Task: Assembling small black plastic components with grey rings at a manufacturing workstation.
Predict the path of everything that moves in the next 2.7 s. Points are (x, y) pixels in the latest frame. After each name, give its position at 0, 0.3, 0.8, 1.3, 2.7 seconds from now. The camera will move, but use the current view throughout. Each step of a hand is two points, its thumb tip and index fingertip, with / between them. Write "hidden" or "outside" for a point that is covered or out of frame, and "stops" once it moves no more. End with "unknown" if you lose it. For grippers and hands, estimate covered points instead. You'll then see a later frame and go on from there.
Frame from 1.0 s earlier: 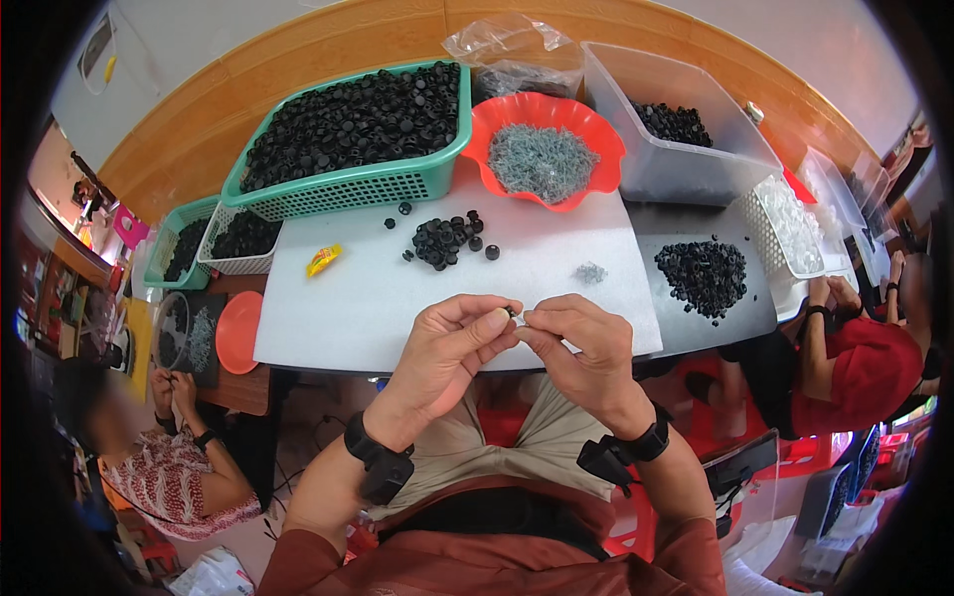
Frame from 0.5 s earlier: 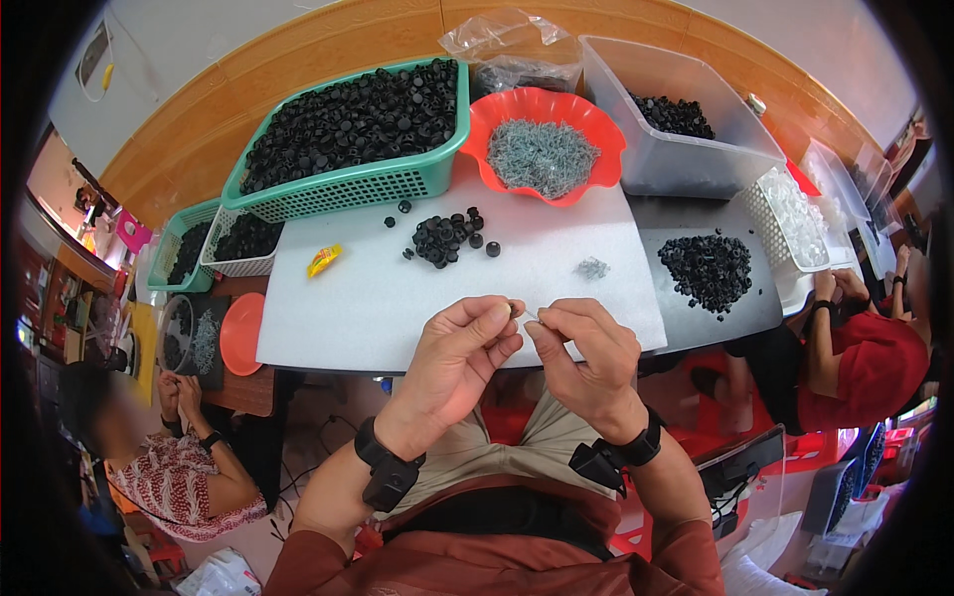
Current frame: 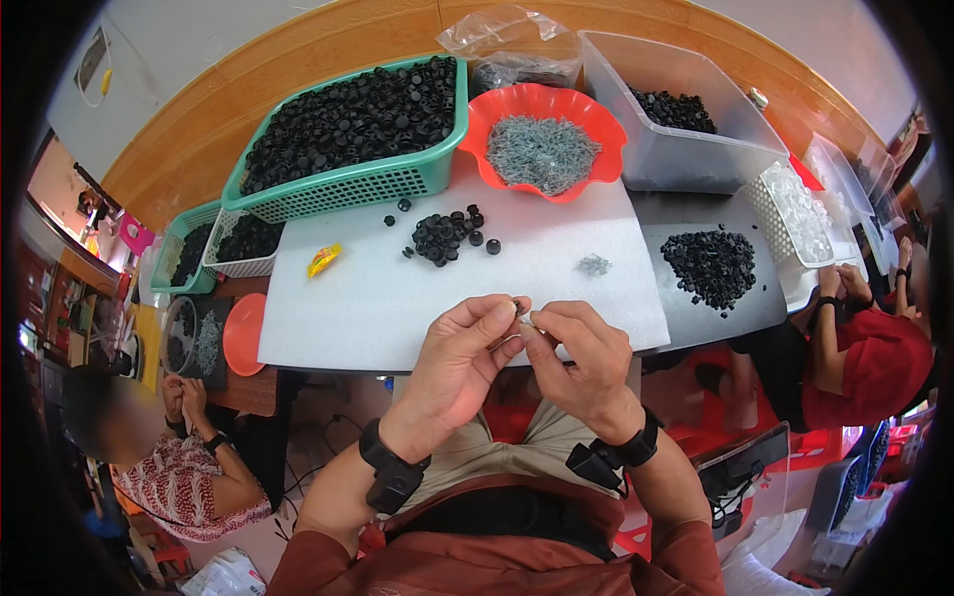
small black plastic cap: (519, 307) (521, 309) (522, 311) (526, 315) (537, 321)
left hand: (498, 309)/(508, 301) (501, 311)/(509, 304) (501, 310)/(509, 304) (506, 314)/(514, 304) (517, 317)/(525, 315)

